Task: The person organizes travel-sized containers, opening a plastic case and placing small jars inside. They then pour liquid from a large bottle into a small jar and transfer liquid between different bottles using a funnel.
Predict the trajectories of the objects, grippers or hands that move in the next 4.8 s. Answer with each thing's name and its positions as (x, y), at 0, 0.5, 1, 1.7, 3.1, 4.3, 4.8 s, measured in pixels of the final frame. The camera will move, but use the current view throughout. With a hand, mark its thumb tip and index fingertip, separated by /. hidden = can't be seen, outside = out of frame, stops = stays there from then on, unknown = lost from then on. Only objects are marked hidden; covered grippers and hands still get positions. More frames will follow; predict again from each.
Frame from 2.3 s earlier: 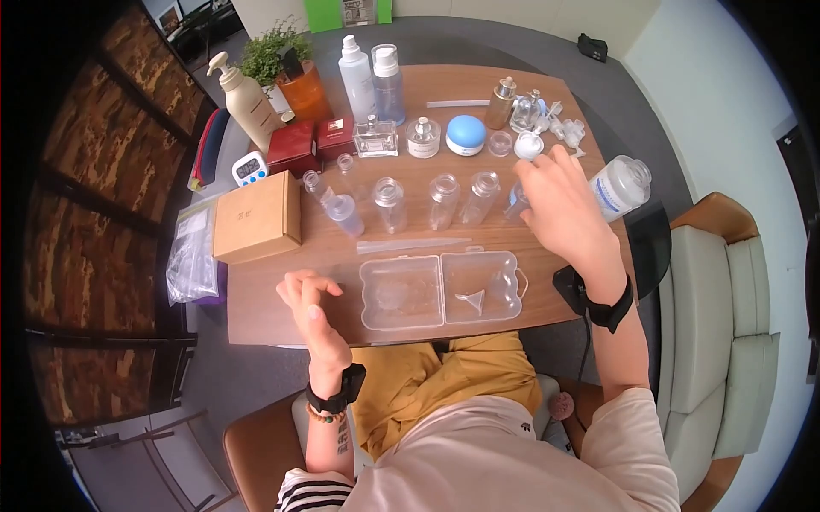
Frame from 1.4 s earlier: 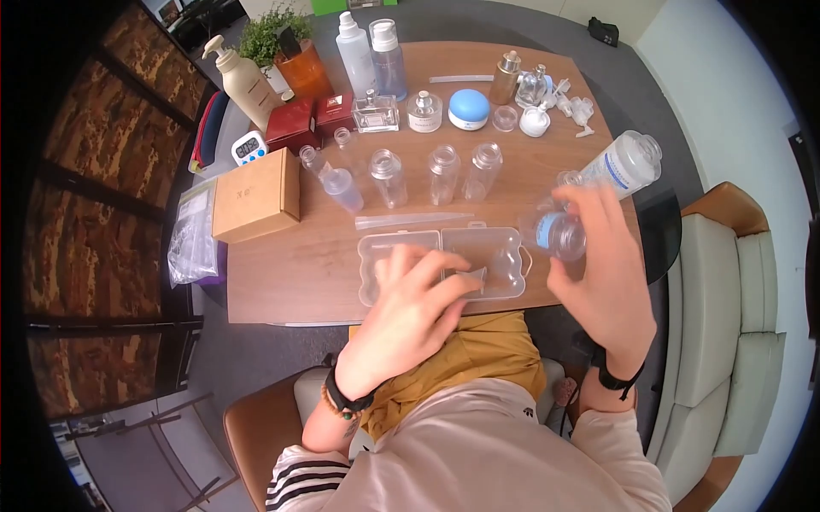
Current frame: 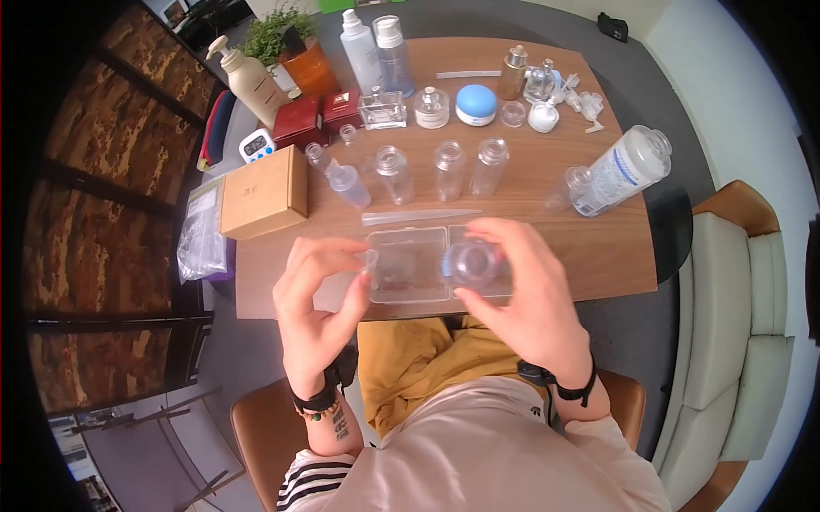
small clear bottle with blue label: (469, 264) (416, 264) stops
small clear funnel: (373, 261) (381, 265) (413, 258) stops
clear plastic case half with handle: (488, 262) (488, 262) (488, 262) (489, 259) (508, 245) (452, 219) (437, 224)
left hand: (365, 277)/(360, 267) (377, 281)/(366, 270) (396, 275)/(400, 265) (363, 269)/(361, 275) (385, 285)/(369, 266) (425, 281)/(402, 243) (424, 281)/(400, 246)
right hand: (470, 288)/(477, 228) (422, 288)/(410, 232) (480, 291)/(488, 230) (521, 259)/(536, 264) (548, 241)/(555, 258) (501, 225)/(522, 246) (487, 235)/(507, 250)

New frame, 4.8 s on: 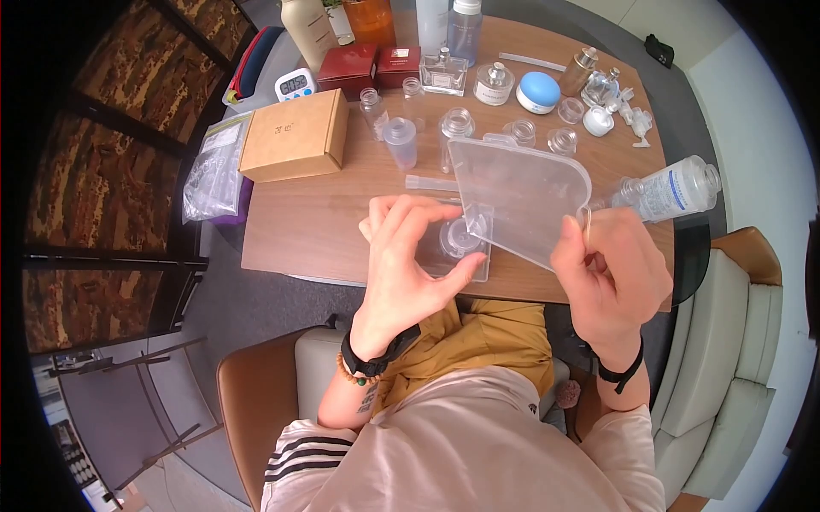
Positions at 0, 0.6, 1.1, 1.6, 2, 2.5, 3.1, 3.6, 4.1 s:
small clear bottle with blue label: (461, 238) (461, 238) (461, 238) (461, 238) (461, 238) (461, 238) (509, 232) (536, 251) (538, 252)
small clear funnel: (464, 234) (464, 234) (464, 234) (464, 234) (464, 234) (464, 234) (522, 229) (544, 246) (543, 249)
clear plastic case half with scalloped edge: (448, 247) (448, 247) (448, 247) (448, 247) (448, 247) (446, 239) (440, 235) (442, 227) (497, 200)
clear plastic case half with handle: (521, 201) (487, 216) (495, 218) (555, 250) (533, 245) stops
left hand: (469, 258)/(454, 216) (470, 260)/(453, 216) (471, 260)/(454, 217) (452, 285)/(429, 201) (436, 288)/(413, 198) (423, 282)/(423, 191) (425, 280)/(411, 186) (435, 280)/(400, 178) (476, 261)/(458, 136)
right hand: (563, 224)/(585, 244) (545, 252)/(567, 261) (551, 255)/(575, 271) (594, 250)/(598, 270) (567, 245)/(575, 265) (467, 275)/(488, 208) (491, 257)/(511, 198) (522, 268)/(550, 224) (525, 272)/(550, 228)

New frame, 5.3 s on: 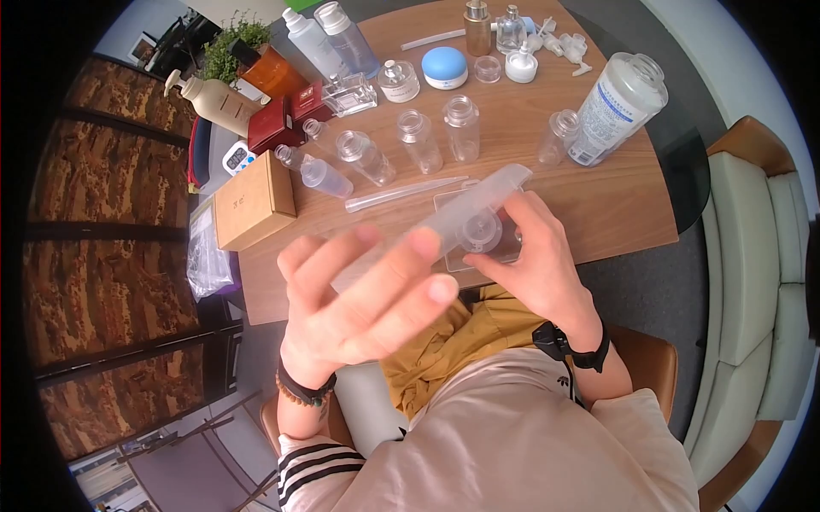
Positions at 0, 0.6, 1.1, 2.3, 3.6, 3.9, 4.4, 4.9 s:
small clear bottle with blue label: (479, 230) (479, 230) (479, 230) (479, 230) (386, 240) stops
small clear funnel: (480, 228) (480, 228) (480, 228) (480, 228) (382, 237) stops
clear plastic case half with scalloped edge: (436, 230) (372, 253) (395, 245) stops
large Dove bottle: (615, 110) (615, 110) (615, 110) (615, 110) (615, 110) (615, 110) (615, 110) (629, 126)
left hand: (412, 273)/(445, 277) (378, 299)/(307, 223) (397, 296)/(345, 213) (394, 298)/(346, 215) (392, 298)/(336, 217) (390, 301)/(332, 219) (354, 297)/(329, 220) (352, 292)/(331, 223)
right hand: (480, 257)/(485, 208) (481, 263)/(480, 200) (496, 271)/(494, 177) (492, 270)/(498, 173) (391, 266)/(363, 191) (441, 267)/(428, 216) (619, 118)/(659, 71) (590, 147)/(616, 103)

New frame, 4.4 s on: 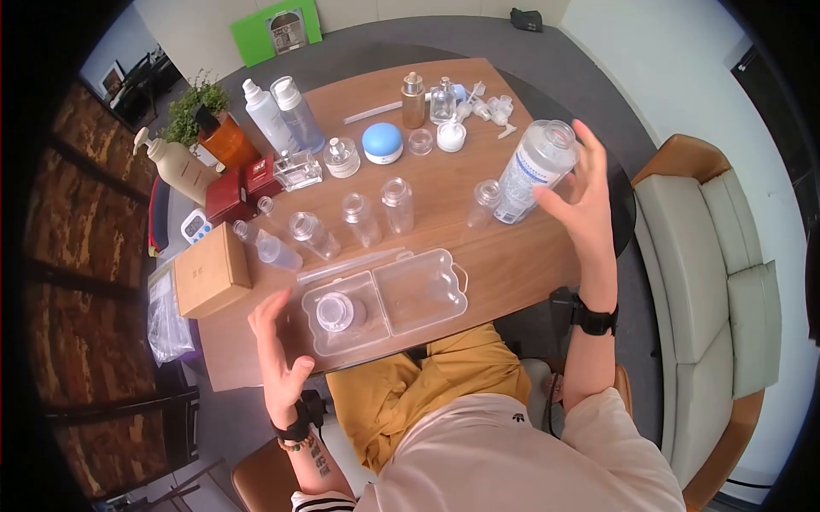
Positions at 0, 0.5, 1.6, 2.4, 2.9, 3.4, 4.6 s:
large Dove bottle: (533, 172) (547, 182) (545, 252) (546, 253) (543, 253) (518, 277) (395, 293)
left hand: (314, 362)/(285, 293) (313, 358)/(287, 295) (340, 342)/(327, 345) (340, 333)/(337, 337) (336, 328)/(335, 333) stops
right hand: (535, 181)/(573, 127) (511, 208)/(534, 163) (503, 260)/(547, 210) (504, 259)/(550, 209) (501, 266)/(546, 208) (475, 321)/(494, 251) (420, 312)/(374, 264)

